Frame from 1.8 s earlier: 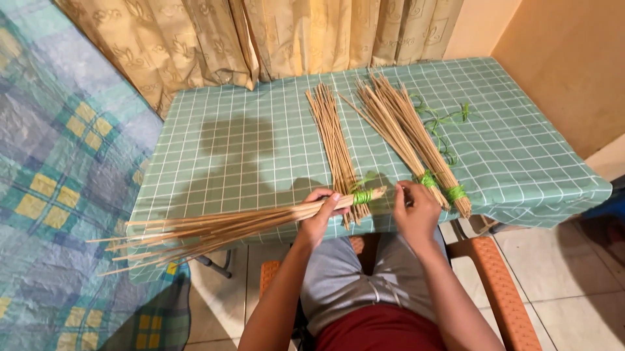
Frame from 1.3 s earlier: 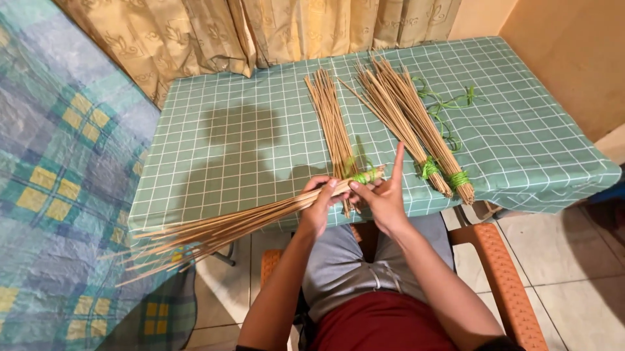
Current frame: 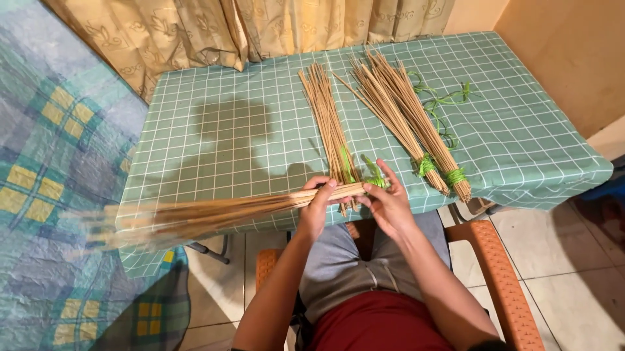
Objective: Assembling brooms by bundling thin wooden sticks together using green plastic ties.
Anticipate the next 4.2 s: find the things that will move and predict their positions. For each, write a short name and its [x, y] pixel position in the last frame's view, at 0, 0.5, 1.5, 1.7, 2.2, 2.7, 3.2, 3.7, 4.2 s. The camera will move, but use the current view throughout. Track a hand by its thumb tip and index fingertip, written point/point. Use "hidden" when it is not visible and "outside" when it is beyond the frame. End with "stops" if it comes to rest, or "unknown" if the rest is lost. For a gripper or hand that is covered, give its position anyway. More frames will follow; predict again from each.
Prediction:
bundle of thin wooden sticks: [244, 206] [233, 204] [245, 190] [241, 187] [293, 138] [347, 114] [351, 133] hidden hidden
green plastic tie: [375, 178] [427, 162] [410, 114] stops
single thin wooden stick: hidden hidden hidden hidden [292, 195] [300, 185] [310, 159] [327, 136] hidden
left hand: [335, 182]/[335, 182] [310, 175]/[310, 179] [334, 187]/[331, 191] [341, 191]/[335, 192] [331, 186]/[331, 176] [330, 178]/[332, 198] [313, 152]/[322, 180] [334, 142]/[337, 170] [347, 160]/[352, 186]
right hand: [366, 188]/[378, 161] [428, 162]/[429, 155] [404, 166]/[409, 152] [365, 192]/[353, 179] [362, 191]/[368, 219] [378, 160]/[382, 175] [364, 173]/[371, 166] [415, 172]/[433, 162] [416, 174]/[434, 166]

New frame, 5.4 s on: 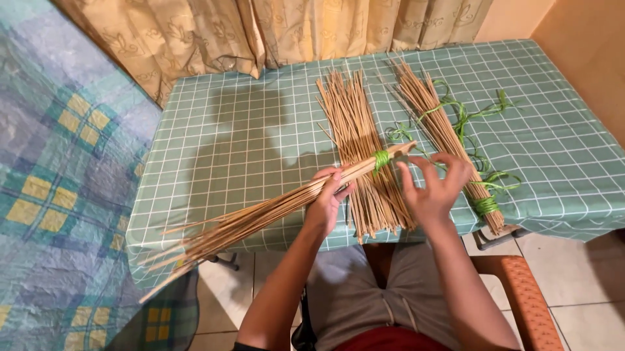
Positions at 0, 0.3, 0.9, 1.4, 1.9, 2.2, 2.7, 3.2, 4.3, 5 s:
bundle of thin wooden sticks: [288, 202] [294, 194] [298, 194] [297, 192] [294, 197] [299, 194] [294, 191] [274, 199] [269, 191] [264, 184]
green plastic tie: [381, 159] [384, 169] [389, 172] [392, 173] [392, 178] [393, 177] [382, 175] [368, 160] [584, 165] [472, 121]
left hand: [340, 170]/[340, 168] [336, 173]/[336, 171] [337, 180]/[338, 178] [342, 176]/[342, 174] [342, 178]/[341, 176] [340, 179]/[339, 178] [327, 174]/[327, 174] [321, 168]/[322, 167] [301, 172]/[299, 170] [322, 181]/[322, 182]
right hand: [402, 162]/[412, 160] [372, 188]/[390, 178] [389, 185]/[388, 189] [395, 189]/[393, 183] [392, 195]/[393, 189] [394, 195]/[391, 189] [387, 194]/[390, 185] [378, 204]/[381, 181] [563, 155]/[569, 176] [394, 172]/[397, 170]

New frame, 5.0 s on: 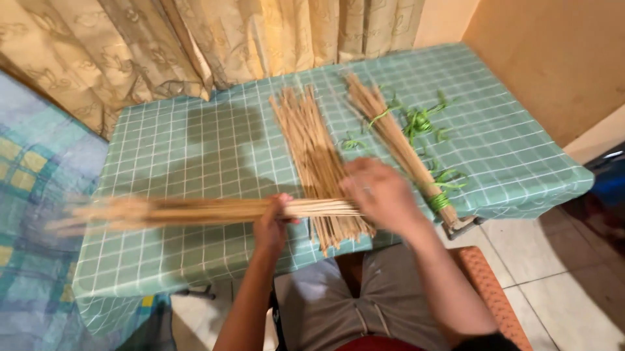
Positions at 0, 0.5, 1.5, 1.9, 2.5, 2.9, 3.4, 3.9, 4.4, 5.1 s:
bundle of thin wooden sticks: [220, 210] [246, 170] [316, 161] hidden hidden hidden hidden hidden hidden hidden
thick bundle of wooden sticks: [400, 146] [400, 146] [400, 146] [400, 146] [400, 146] [396, 145] [388, 137] [326, 131] [238, 198] [219, 229]
green plastic tie: [352, 143] [352, 143] [352, 143] [361, 151] [425, 83] [443, 99] stops
green plastic tie: [439, 201] [439, 201] [439, 201] [439, 201] [439, 201] [434, 206] hidden hidden hidden [324, 189]
left hand: [281, 198]/[282, 198] [287, 195]/[294, 189] [289, 194]/[296, 193] [294, 196]/[300, 196] [293, 199]/[298, 199] [288, 197]/[294, 197] [286, 195]/[292, 195] [291, 195]/[297, 196] [298, 197]/[300, 187] [298, 201]/[287, 196]
right hand: [343, 182]/[346, 180] [311, 218]/[319, 219] [318, 170]/[331, 159] [355, 160]/[354, 155] [439, 119]/[463, 58] [406, 181]/[426, 178] [409, 174]/[423, 169] [377, 190]/[381, 177] [311, 210]/[311, 201] [333, 193]/[341, 173]

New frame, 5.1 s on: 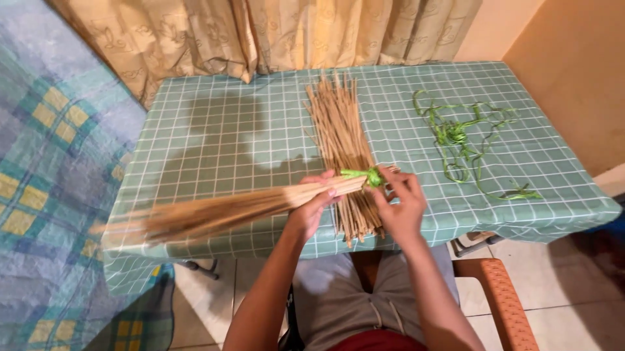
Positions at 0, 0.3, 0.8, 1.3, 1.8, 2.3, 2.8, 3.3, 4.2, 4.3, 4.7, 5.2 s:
thick bundle of wooden sticks: [254, 204] [253, 215] [252, 210] [247, 208] [249, 208] [259, 203] [277, 201] [261, 201] [259, 189] [262, 183] [278, 147] [377, 138]
green plastic tie: [372, 177] [371, 173] [376, 180] [371, 186] [380, 185] [370, 176] [391, 191] [453, 174] [422, 141] stops
left hand: [334, 189]/[322, 183] [339, 193]/[327, 187] [337, 185]/[337, 179] [337, 188]/[341, 182] [337, 189]/[343, 183] [322, 184]/[329, 176] [336, 193]/[345, 187] [322, 188]/[330, 182] [340, 197]/[348, 195] [342, 200]/[349, 196] [346, 193]/[349, 185] [337, 188]/[341, 187]
right hand: [370, 186]/[382, 167] [374, 188]/[377, 179] [381, 184]/[379, 182] [371, 201]/[378, 202] [391, 188]/[403, 181] [412, 177]/[415, 173] [374, 198]/[379, 192] [443, 168]/[429, 180] [368, 214]/[385, 179] [356, 231]/[369, 201] [348, 224]/[350, 194] [392, 192]/[394, 163]

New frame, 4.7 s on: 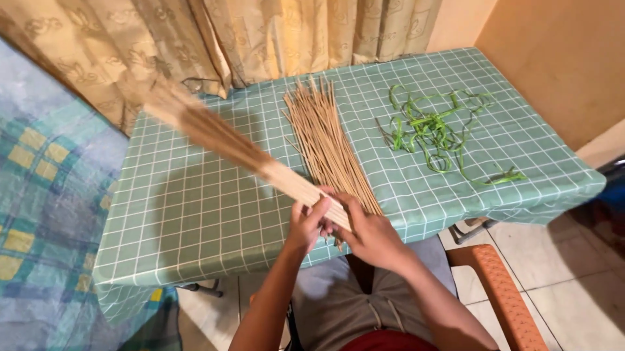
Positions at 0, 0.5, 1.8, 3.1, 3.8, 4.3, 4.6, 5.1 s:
thick bundle of wooden sticks: [256, 161] [355, 139] [361, 151] hidden hidden hidden hidden hidden
left hand: [328, 199]/[332, 189] [321, 194]/[325, 193] [315, 191]/[320, 194] [317, 189]/[321, 192] [312, 184]/[324, 190] [307, 183]/[321, 188] [315, 186]/[325, 180] [315, 182]/[328, 177]
right hand: [333, 229]/[332, 199] [376, 191]/[375, 162] [393, 184]/[393, 169] [376, 194]/[377, 176] [325, 213]/[327, 208] [355, 206]/[363, 206] [372, 195]/[376, 198] [335, 214]/[336, 217]

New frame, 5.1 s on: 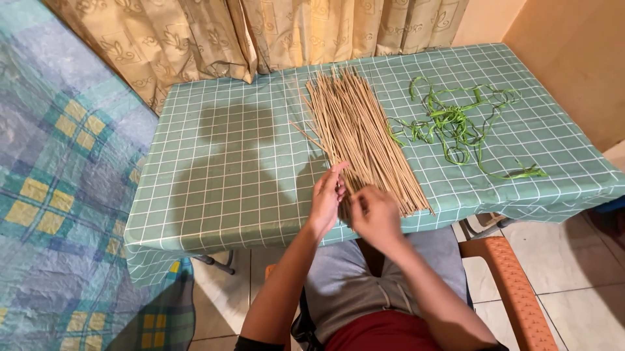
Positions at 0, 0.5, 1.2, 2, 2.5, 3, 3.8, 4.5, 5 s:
small bunch of thin wooden sticks: [324, 137] [309, 124] [310, 122] [308, 140] [331, 135] [345, 122] [314, 132] [317, 117] [317, 116]
single thin wooden stick: hidden hidden hidden [372, 205] [375, 189] [345, 157] hidden hidden hidden
left hand: [334, 167]/[346, 163] [317, 168]/[328, 173] [324, 165]/[337, 168] [323, 168]/[333, 166] [334, 168]/[348, 171] [340, 168]/[360, 177] [313, 162]/[335, 173] [324, 168]/[338, 182] [323, 168]/[338, 182]
right hand: [351, 199]/[352, 202] [365, 200]/[377, 198] [390, 175]/[387, 177] [381, 181]/[384, 167] [387, 172]/[385, 172] [364, 135]/[357, 135] [350, 241]/[361, 233] [373, 197]/[378, 182] [409, 186]/[401, 166]

